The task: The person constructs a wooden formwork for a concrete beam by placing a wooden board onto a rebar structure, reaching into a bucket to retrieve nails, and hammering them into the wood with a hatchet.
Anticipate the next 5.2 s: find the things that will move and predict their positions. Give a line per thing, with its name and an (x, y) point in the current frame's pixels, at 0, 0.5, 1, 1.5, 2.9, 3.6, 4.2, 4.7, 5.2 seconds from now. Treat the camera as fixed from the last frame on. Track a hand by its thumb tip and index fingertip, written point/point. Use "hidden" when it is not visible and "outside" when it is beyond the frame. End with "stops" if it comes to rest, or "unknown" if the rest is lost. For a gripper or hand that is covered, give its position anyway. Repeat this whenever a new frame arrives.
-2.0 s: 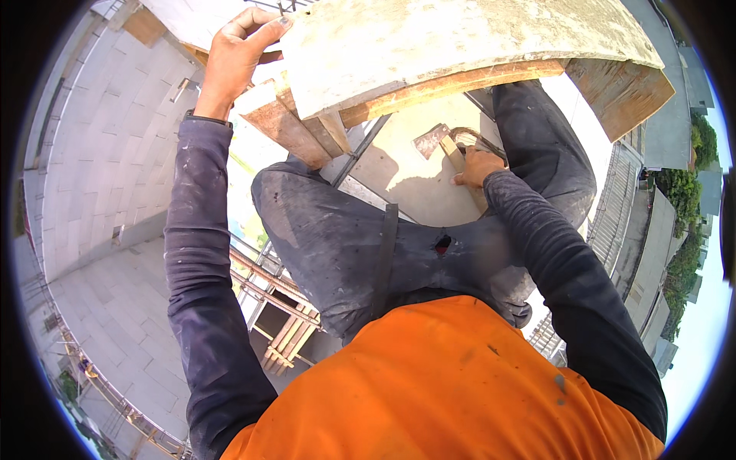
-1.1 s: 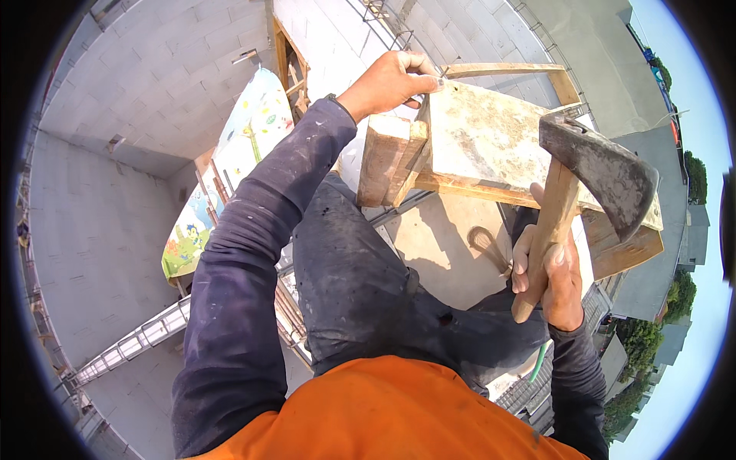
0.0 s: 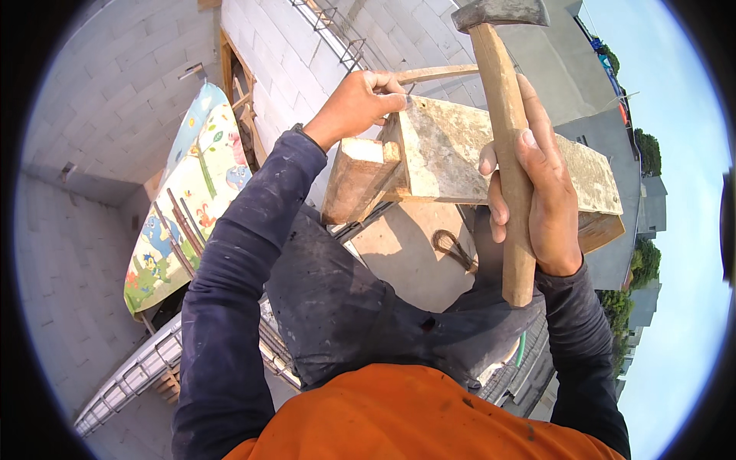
hatchet with wooden handle: (504, 103) (551, 99) (513, 106) (508, 124) (578, 77) (460, 143) (465, 143) (469, 147) (458, 144)
wooden formwork frame: (471, 159) (485, 160) (470, 158) (526, 162) (486, 159) (517, 160) (522, 160) (526, 163) (520, 160)
left hand: (405, 101)/(400, 107) (405, 102)/(400, 108) (400, 101)/(397, 105) (383, 97)/(386, 91) (410, 130)/(411, 108) (416, 129)/(422, 108) (417, 128)/(421, 105) (420, 131)/(424, 107) (418, 139)/(421, 111)
right hand: (523, 138)/(514, 91) (547, 129)/(540, 75) (524, 140)/(515, 94) (496, 140)/(494, 113) (539, 146)/(551, 88) (482, 173)/(486, 115) (481, 174)/(482, 114) (482, 180)/(485, 121) (482, 193)/(489, 128)

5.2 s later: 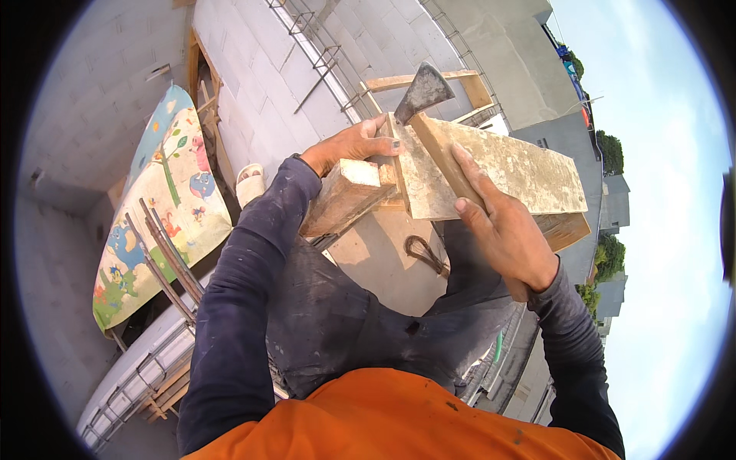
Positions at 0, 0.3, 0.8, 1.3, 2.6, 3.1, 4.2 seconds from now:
hatchet with wooden handle: (446, 159) (512, 107) (467, 132) (475, 125) (506, 93) (541, 82) (422, 301)
wooden formwork frame: (495, 170) (472, 176) (467, 182) (467, 180) (477, 182) (473, 184) (484, 190)
left hand: (399, 151)/(399, 122) (404, 157)/(403, 127) (406, 171)/(399, 140) (409, 169)/(403, 142) (410, 177)/(408, 149) (411, 179)/(409, 150) (409, 143)/(377, 122)
right hand: (468, 204)/(475, 145) (503, 154)/(510, 136) (480, 152)/(490, 131) (491, 142)/(491, 127) (524, 129)/(514, 128) (525, 134)/(508, 136) (450, 325)/(452, 305)

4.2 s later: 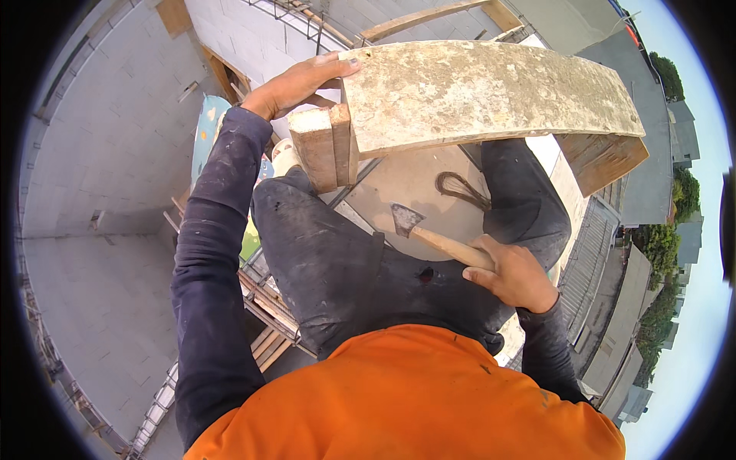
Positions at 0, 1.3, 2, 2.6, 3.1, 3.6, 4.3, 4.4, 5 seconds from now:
hatchet with wooden handle: (443, 244) (415, 225) (404, 231) stops
wooden formwork frame: (489, 101) (383, 66) (403, 29) (420, 18) (437, 27) outside outside outside outside
left hand: (362, 70)/(350, 64) (336, 47)/(334, 49) (304, 31)/(305, 38) (277, 48)/(281, 50) (279, 57)/(280, 57) (262, 33)/(252, 35) (299, 26)/(281, 27) (299, 23)/(280, 25) (327, 19)/(314, 15)
right hand: (473, 272)/(478, 247) (459, 247)/(466, 232) (568, 274)/(560, 271) (501, 263)/(499, 263) (495, 267)/(494, 264) (497, 266)/(497, 263) (508, 262)/(506, 258) (510, 261)/(508, 256) (548, 264)/(545, 264)

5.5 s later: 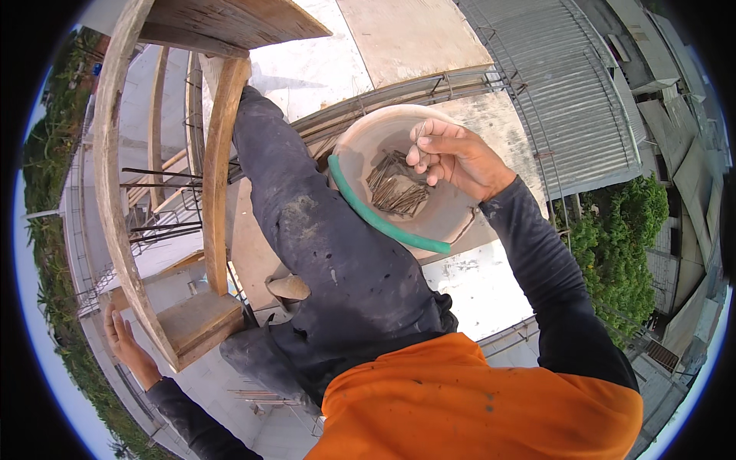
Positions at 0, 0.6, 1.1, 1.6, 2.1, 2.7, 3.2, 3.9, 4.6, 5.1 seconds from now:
hatchet with wooden handle: (287, 287) (287, 287) (287, 287) (283, 289) (246, 282) (148, 355) (152, 349) (98, 405) (155, 349) (159, 363)
wooden formwork frame: (121, 172) (159, 205) (159, 205) (159, 202) (158, 203) (162, 202) (151, 189) (157, 197) (158, 176) (162, 174)
steel nail: (416, 149) (247, 348) (187, 397) (147, 345) (147, 347) (146, 342) (148, 340) (151, 340) (158, 345) (158, 345)
left hand: (114, 313)/(111, 302) (246, 360)/(205, 355) (189, 383)/(180, 375) (148, 338)/(153, 327) (151, 342)/(152, 326) (152, 337)/(151, 323) (154, 335)/(153, 323) (158, 335)/(155, 323) (144, 328)/(146, 300) (149, 324)/(146, 298)
right hand: (425, 142)/(416, 135) (224, 312)/(232, 298) (219, 341)/(214, 317) (294, 303)/(282, 276) (275, 310)/(260, 277) (178, 398)/(153, 336) (169, 384)/(142, 334) (132, 415)/(88, 359) (168, 384)/(150, 341) (158, 395)/(129, 344)

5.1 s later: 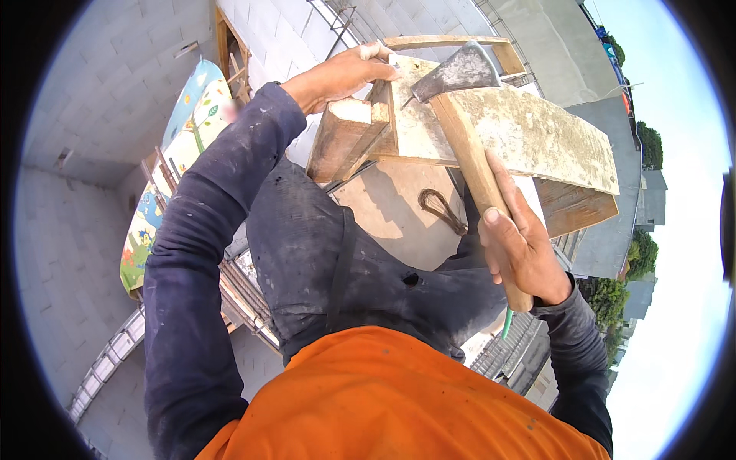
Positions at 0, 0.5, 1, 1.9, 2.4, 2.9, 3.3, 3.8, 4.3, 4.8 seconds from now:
hatchet with wooden handle: (467, 147) (536, 125) (538, 127) (523, 166) (575, 264) (528, 297) (531, 311) (506, 313) (538, 317) (538, 317)
wooden formwork frame: (506, 129) (493, 123) (488, 123) (517, 139) (499, 147) (499, 133) (513, 101) (506, 120) (527, 141) (522, 164)
left hand: (402, 74)/(394, 60) (403, 72)/(398, 63) (402, 72)/(398, 65) (400, 78)/(399, 70) (429, 73)/(418, 62) (482, 66)/(441, 72) (471, 40)/(428, 47) (461, 49)/(419, 47) (519, 80)/(478, 74) (495, 80)/(476, 56)
right hand: (524, 193)/(529, 142) (559, 195)/(554, 137) (567, 189)/(568, 130) (517, 225)/(543, 149) (546, 294)/(555, 277) (506, 325)/(522, 313) (504, 340)/(520, 331) (487, 343)/(499, 333) (605, 254)/(609, 244) (606, 160)/(596, 150)

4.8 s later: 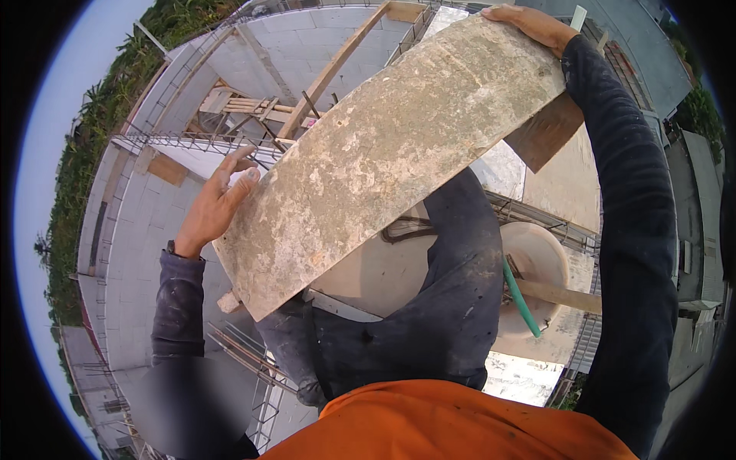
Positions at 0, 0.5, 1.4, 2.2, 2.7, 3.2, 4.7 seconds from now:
wooden formwork frame: (391, 155) (372, 207) (311, 31) (275, 150) (294, 172) (271, 221) (211, 202)
left hand: (251, 172)/(251, 152) (284, 322)/(272, 300) (95, 246)/(101, 232) (122, 211)/(130, 204) (166, 173)/(177, 157) (156, 147)/(175, 132) (153, 277)/(156, 262)
right hand: (495, 13)/(487, 13) (514, 12)/(491, 19) (559, 35)/(518, 24) (542, 87)/(490, 42) (462, 120)/(411, 75) (320, 252)/(322, 182) (179, 293)/(183, 228)

